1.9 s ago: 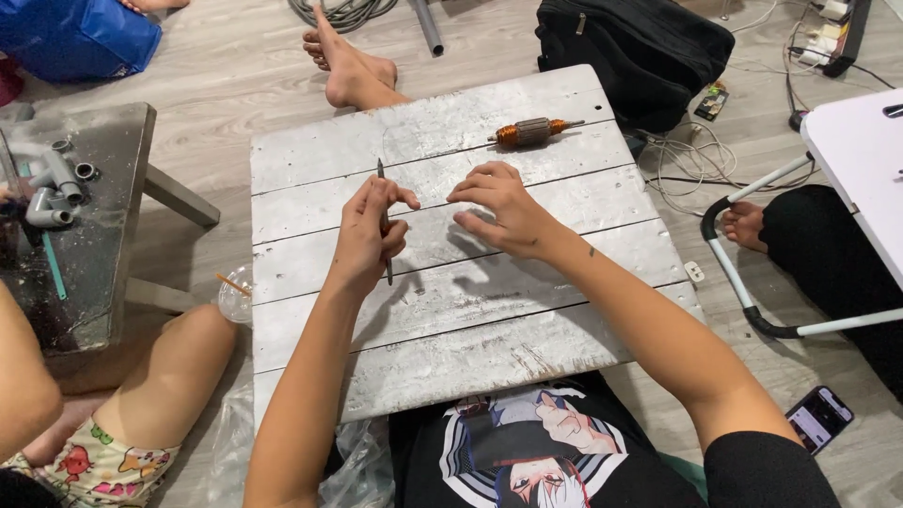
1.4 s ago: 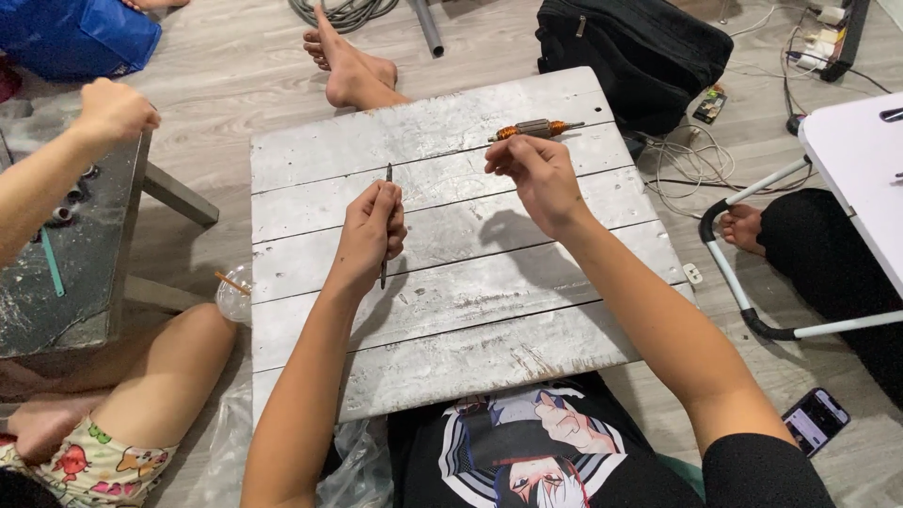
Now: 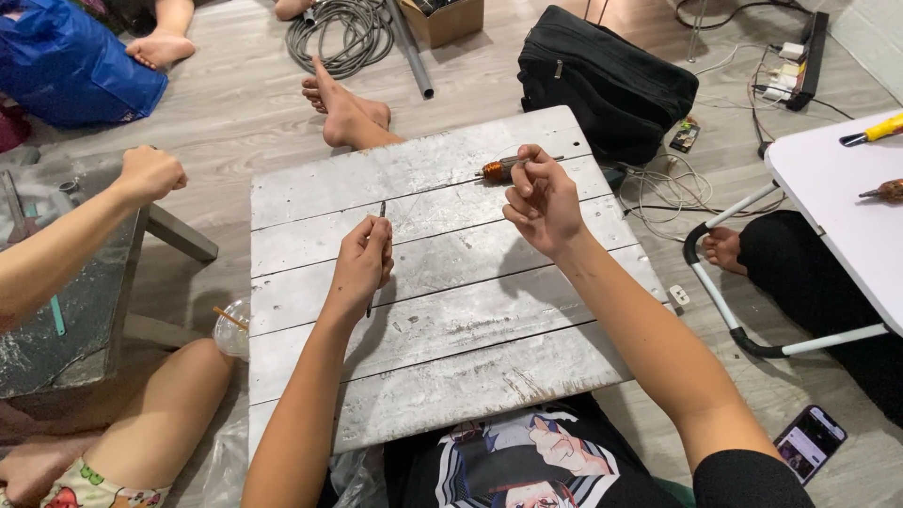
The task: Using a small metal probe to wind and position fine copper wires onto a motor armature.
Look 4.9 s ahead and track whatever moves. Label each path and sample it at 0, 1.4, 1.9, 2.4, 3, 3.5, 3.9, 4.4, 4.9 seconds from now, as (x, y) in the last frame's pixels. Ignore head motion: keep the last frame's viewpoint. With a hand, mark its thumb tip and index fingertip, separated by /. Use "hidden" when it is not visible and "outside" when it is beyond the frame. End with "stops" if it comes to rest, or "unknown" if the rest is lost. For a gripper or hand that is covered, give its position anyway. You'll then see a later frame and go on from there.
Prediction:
thin metal probe wound with copper wire: (377, 251) (384, 225) (381, 222) (381, 221) (382, 221) (380, 220) (380, 218) (379, 219) (365, 247)
right hand: (531, 160)/(522, 154) (537, 137)/(532, 147) (547, 148)/(534, 155) (529, 149)/(521, 133) (542, 152)/(534, 169) (529, 148)/(514, 143) (540, 144)/(536, 175) (529, 170)/(515, 137) (526, 176)/(512, 174)

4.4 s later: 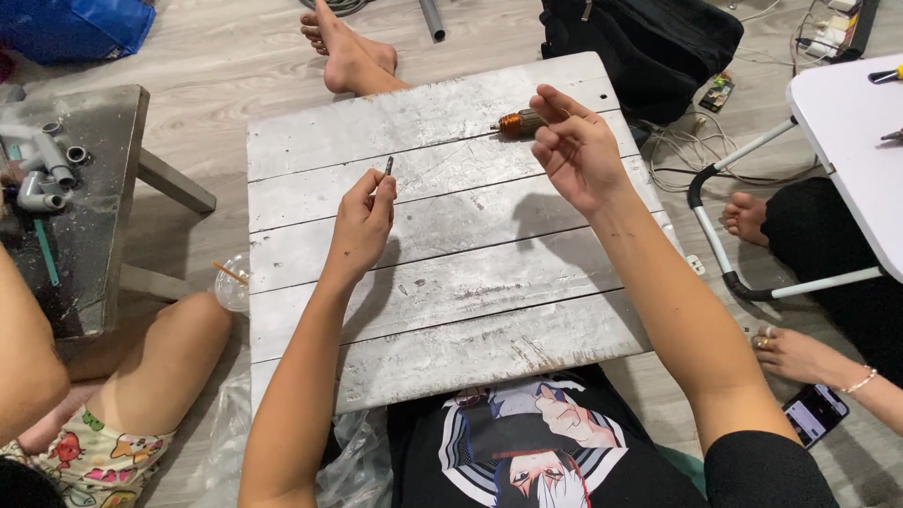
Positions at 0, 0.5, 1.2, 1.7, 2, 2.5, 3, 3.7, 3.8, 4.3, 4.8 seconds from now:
thin metal probe wound with copper wire: (387, 178) (371, 209) (372, 207) (384, 203) (383, 204) (379, 200) (377, 199) (373, 187) (372, 186) (381, 177) (381, 175)
left hand: (392, 181)/(396, 202) (377, 173)/(386, 195) (379, 174)/(384, 196) (392, 180)/(397, 203) (385, 180)/(397, 202) (386, 175)/(391, 198) (383, 174)/(385, 197) (374, 172)/(388, 198) (374, 172)/(385, 198) (387, 175)/(391, 200) (386, 176)/(393, 195)
right hand: (554, 128)/(540, 89) (550, 134)/(536, 131) (548, 115)/(544, 89) (606, 81)/(593, 116) (560, 132)/(555, 141) (558, 119)/(556, 112) (557, 103)/(537, 89) (559, 100)/(550, 109) (564, 99)/(559, 121) (569, 115)/(571, 145) (560, 98)/(541, 76)

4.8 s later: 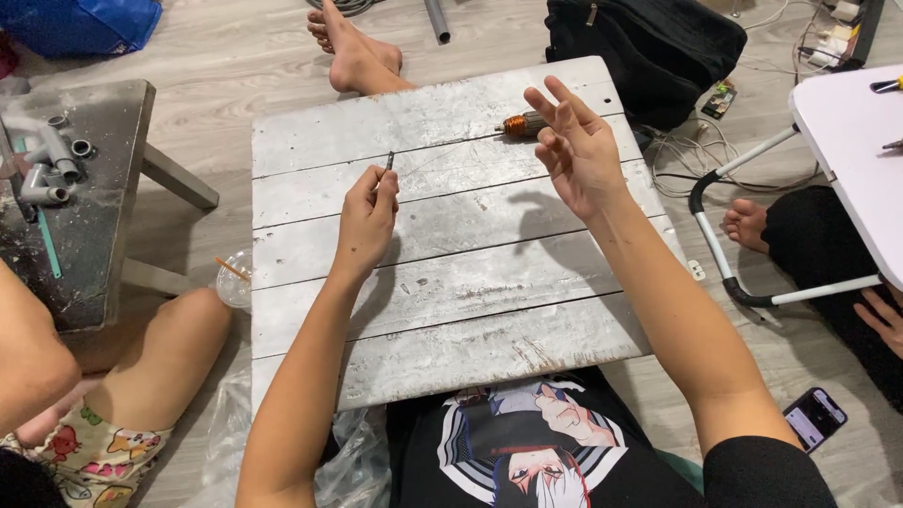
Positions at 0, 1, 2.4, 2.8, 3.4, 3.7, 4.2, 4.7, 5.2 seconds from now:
thin metal probe wound with copper wire: (388, 174) (357, 167) (377, 170) (375, 171) (371, 171) (322, 194) (294, 191) (292, 194) (424, 186)
left hand: (393, 174)/(399, 193) (359, 166)/(375, 186) (383, 173)/(390, 191) (384, 174)/(390, 189) (371, 169)/(388, 190) (309, 151)/(333, 171) (287, 153)/(302, 180) (287, 152)/(302, 180) (433, 185)/(432, 204)
right hand: (568, 101)/(549, 80) (555, 128)/(565, 177) (579, 102)/(572, 138) (579, 119)/(544, 81) (573, 96)/(568, 120) (562, 139)/(572, 155) (566, 193)/(598, 217) (575, 191)/(600, 203) (472, 226)/(465, 167)

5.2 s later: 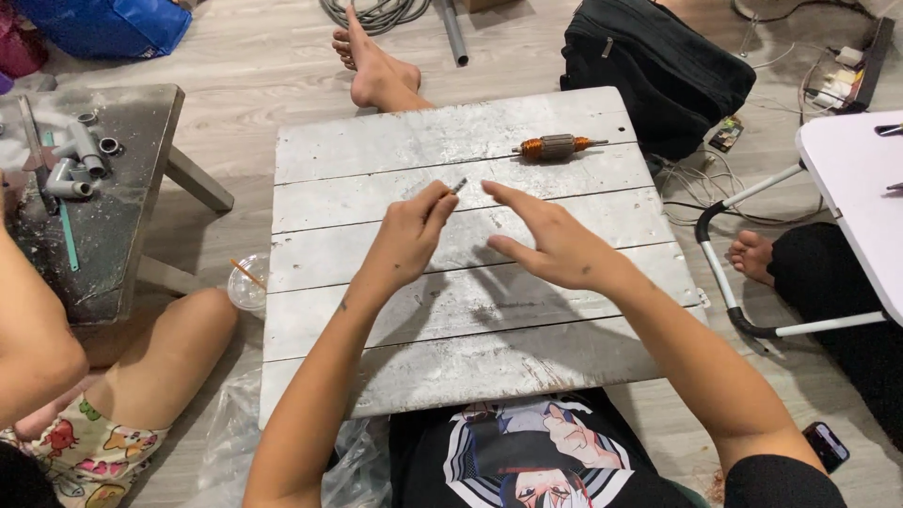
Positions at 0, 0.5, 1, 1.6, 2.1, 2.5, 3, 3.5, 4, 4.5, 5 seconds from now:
thin metal probe wound with copper wire: (446, 198) (444, 190) (476, 265) (476, 285) (450, 211) (471, 264) (471, 270) (444, 211) (454, 236) (474, 277) (451, 226)
left hand: (455, 197)/(452, 216) (446, 190)/(448, 217) (468, 271)/(479, 280) (469, 288)/(475, 305) (443, 220)/(453, 236) (464, 268)/(469, 285) (465, 272)/(465, 290) (439, 221)/(443, 238) (453, 244)/(452, 259) (469, 285)/(468, 300) (454, 233)/(445, 257)
right hand: (491, 239)/(486, 182) (482, 213)/(474, 231) (477, 229)/(477, 225) (477, 246)/(475, 245) (474, 231)/(474, 234) (479, 246)/(477, 244) (474, 236)/(478, 237) (467, 244)/(468, 247) (471, 248)/(472, 246) (475, 242)/(478, 240) (466, 248)/(466, 249)

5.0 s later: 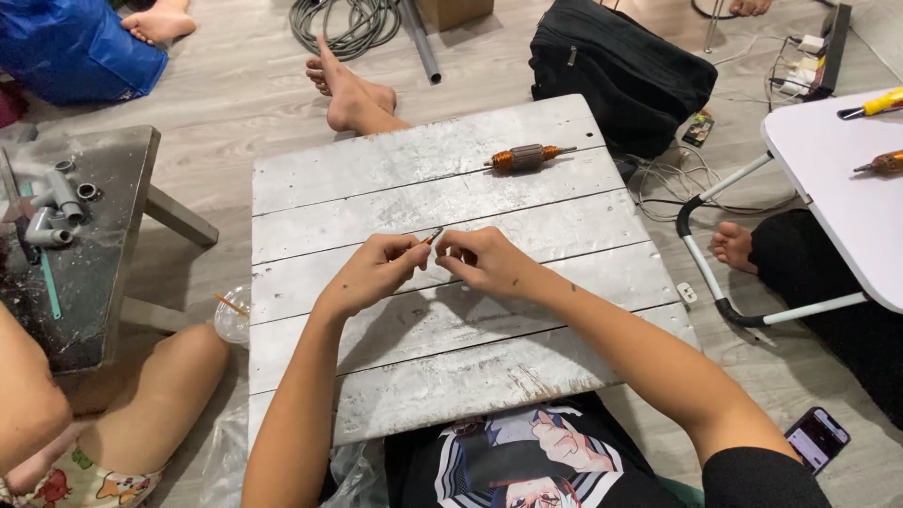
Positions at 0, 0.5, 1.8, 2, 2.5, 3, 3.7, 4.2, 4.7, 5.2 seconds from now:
thin metal probe wound with copper wire: (426, 241) (355, 232) (331, 230) (325, 230) (369, 230) (376, 239) stops
left hand: (429, 248)/(423, 273) (344, 195)/(364, 205) (307, 195)/(326, 204) (310, 193)/(328, 203) (373, 235)/(369, 239) (379, 243)/(374, 251) stops
right hand: (442, 262)/(442, 263) (455, 244)/(437, 232) (454, 219)/(446, 193) (457, 227)/(451, 214) (523, 108)/(506, 61) (593, 47)/outside (579, 56)/(569, 15) (588, 57)/outside (627, 52)/outside (638, 43)/outside

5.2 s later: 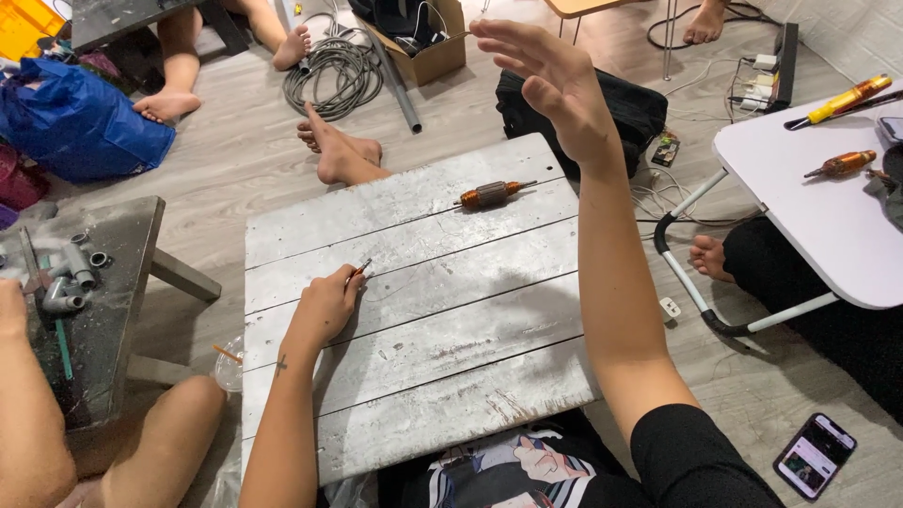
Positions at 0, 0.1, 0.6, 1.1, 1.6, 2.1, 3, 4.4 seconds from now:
thin metal probe wound with copper wire: (358, 272) (356, 272) (353, 260) (340, 251) (401, 310) (392, 295) (391, 278) (340, 262)
left hand: (360, 277)/(356, 287) (359, 277)/(355, 287) (356, 267)/(357, 268) (345, 251)/(354, 264) (393, 316)/(382, 339) (385, 302)/(395, 321) (388, 285)/(393, 302) (339, 239)/(351, 256)
right hand: (526, 93)/(486, 28) (519, 72)/(481, 20) (422, 160)/(400, 118) (358, 272)/(347, 251) (401, 276)/(404, 275) (407, 280)/(407, 280) (409, 289)/(409, 284) (418, 253)/(399, 232)

